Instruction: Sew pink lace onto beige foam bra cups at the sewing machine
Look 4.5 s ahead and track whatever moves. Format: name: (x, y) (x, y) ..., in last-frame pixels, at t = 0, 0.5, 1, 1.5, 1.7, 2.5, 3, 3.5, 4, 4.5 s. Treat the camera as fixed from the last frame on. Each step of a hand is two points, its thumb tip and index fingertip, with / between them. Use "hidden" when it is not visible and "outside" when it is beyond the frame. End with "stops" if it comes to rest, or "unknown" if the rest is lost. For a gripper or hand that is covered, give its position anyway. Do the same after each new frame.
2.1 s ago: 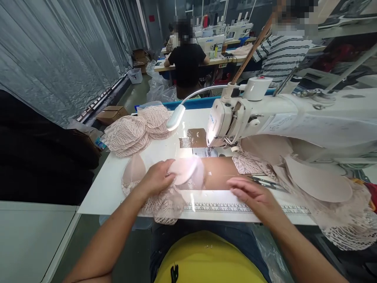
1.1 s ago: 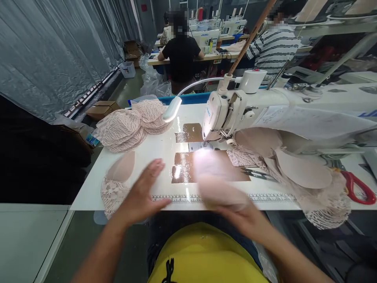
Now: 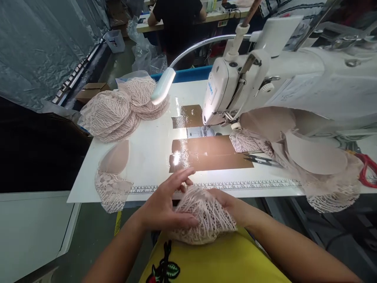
beige foam bra cup with pink lace: (203, 215) (201, 191) (201, 172) (198, 166) (201, 180) (193, 191) (198, 190) (203, 189) (175, 136) (198, 156)
left hand: (195, 225)/(194, 171) (196, 194)/(195, 198) (161, 167)/(190, 166) (194, 200)/(187, 209) (177, 209)/(179, 193) (186, 184)/(188, 182) (191, 182)/(190, 185) (197, 174)/(192, 180) (193, 138)/(190, 147) (207, 146)/(206, 149)
right hand: (203, 225)/(206, 224) (206, 184)/(199, 161) (216, 167)/(217, 177) (218, 157)/(220, 161) (204, 177)/(203, 177) (193, 179)/(197, 186) (195, 177)/(196, 182) (202, 170)/(205, 176) (228, 142)/(223, 146) (214, 149)/(210, 151)

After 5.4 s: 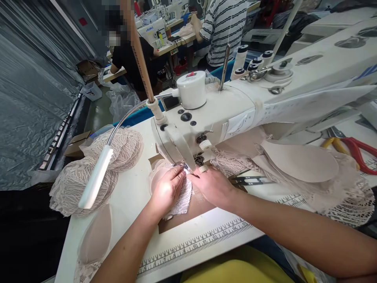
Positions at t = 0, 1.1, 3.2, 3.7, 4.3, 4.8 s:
beige foam bra cup with pink lace: (177, 189) (174, 183) (89, 269) stops
beige foam bra cup with pink lace: (94, 244) (94, 244) hidden (190, 227) (202, 249) (199, 240)
left hand: (184, 180)/(189, 171) (182, 174)/(184, 168) outside/(130, 245) outside/(160, 255) outside outside/(168, 262)

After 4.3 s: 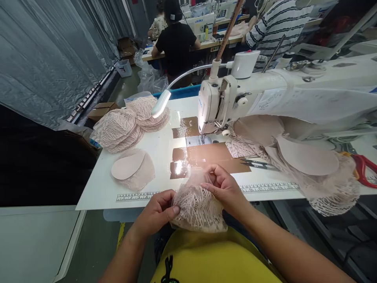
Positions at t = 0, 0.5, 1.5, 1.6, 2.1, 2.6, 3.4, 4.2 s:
beige foam bra cup with pink lace: (197, 204) (196, 199) (196, 208) (195, 207) (190, 202) (188, 204) (191, 203) (169, 172)
left hand: (181, 209)/(181, 211) (186, 212)/(182, 184) (176, 233)/(169, 231) (169, 227)/(163, 228) (188, 217)/(190, 210) (186, 206)/(186, 203) (189, 190)/(190, 197) (156, 151)/(154, 156)
right hand: (200, 184)/(202, 176) (196, 195)/(199, 199) (207, 205)/(202, 208) (209, 207)/(204, 209) (193, 204)/(195, 209) (192, 195)/(199, 201) (192, 190)/(194, 192) (217, 157)/(217, 161)

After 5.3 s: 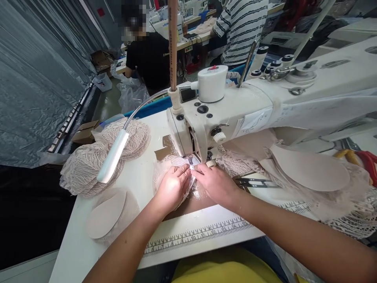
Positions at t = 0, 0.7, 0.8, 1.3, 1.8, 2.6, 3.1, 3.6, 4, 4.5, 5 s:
beige foam bra cup with pink lace: (172, 178) (171, 169) (170, 170) (168, 169) (170, 171) (184, 216) (192, 209) (192, 205) (183, 198) (180, 186) (177, 190)
left hand: (191, 179)/(194, 170) (187, 171)/(190, 165) (185, 170)/(189, 163) (181, 171)/(184, 160) (174, 182)/(184, 173) (180, 185)/(164, 184) (190, 193)/(194, 188) (188, 184)/(192, 170) (181, 178)/(191, 165) (189, 193)/(194, 186) (188, 192)/(189, 197)
right hand: (202, 175)/(194, 173) (205, 175)/(194, 171) (205, 175)/(194, 171) (202, 175)/(191, 171) (203, 175)/(192, 174) (198, 187)/(195, 190) (205, 181)/(203, 185) (204, 175)/(194, 172) (202, 173)/(195, 171) (204, 172)/(198, 174) (210, 189)/(200, 187)

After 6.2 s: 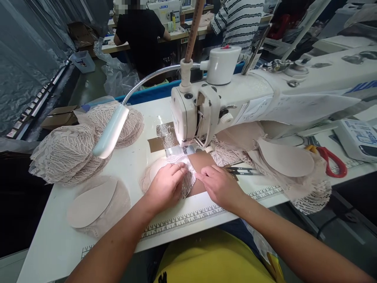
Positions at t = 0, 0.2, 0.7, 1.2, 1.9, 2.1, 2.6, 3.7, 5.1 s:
beige foam bra cup with pink lace: (170, 177) (171, 177) (171, 177) (167, 170) (158, 154) (158, 151) (158, 151) (173, 177) (169, 173)
left hand: (181, 179)/(192, 171) (178, 175)/(188, 165) (176, 172)/(185, 162) (177, 167)/(186, 159) (177, 161)/(187, 157) (176, 158)/(187, 153) (176, 157)/(186, 152) (181, 168)/(186, 163) (164, 162)/(163, 158)
right hand: (204, 178)/(197, 179) (204, 178)/(197, 179) (204, 177)/(198, 179) (200, 172)/(194, 174) (196, 162)/(186, 158) (196, 160)/(185, 156) (196, 160)/(185, 158) (198, 157)/(191, 157) (190, 187)/(189, 185)

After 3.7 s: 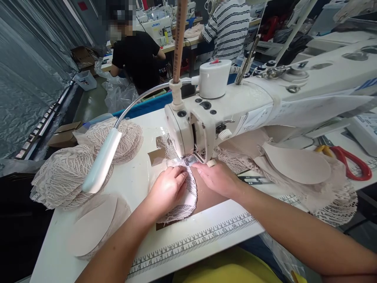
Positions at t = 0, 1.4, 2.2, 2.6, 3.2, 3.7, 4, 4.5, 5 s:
beige foam bra cup with pink lace: (176, 193) (172, 190) (172, 190) (173, 188) (175, 187) (176, 186) (174, 181) (170, 173) (168, 170)
left hand: (184, 182)/(189, 176) (165, 178)/(164, 173) (174, 181)/(174, 173) (160, 179)/(155, 175) (189, 187)/(193, 180) (188, 185)/(192, 173) (188, 182)/(191, 172) (184, 178)/(191, 170) (185, 176)/(188, 168)
right hand: (201, 169)/(193, 169) (195, 204)/(193, 201) (201, 180)/(190, 179) (203, 180)/(196, 183) (200, 176)/(193, 175) (200, 176)/(191, 173) (200, 175)/(190, 171) (199, 176)/(191, 174) (199, 173)/(190, 171)

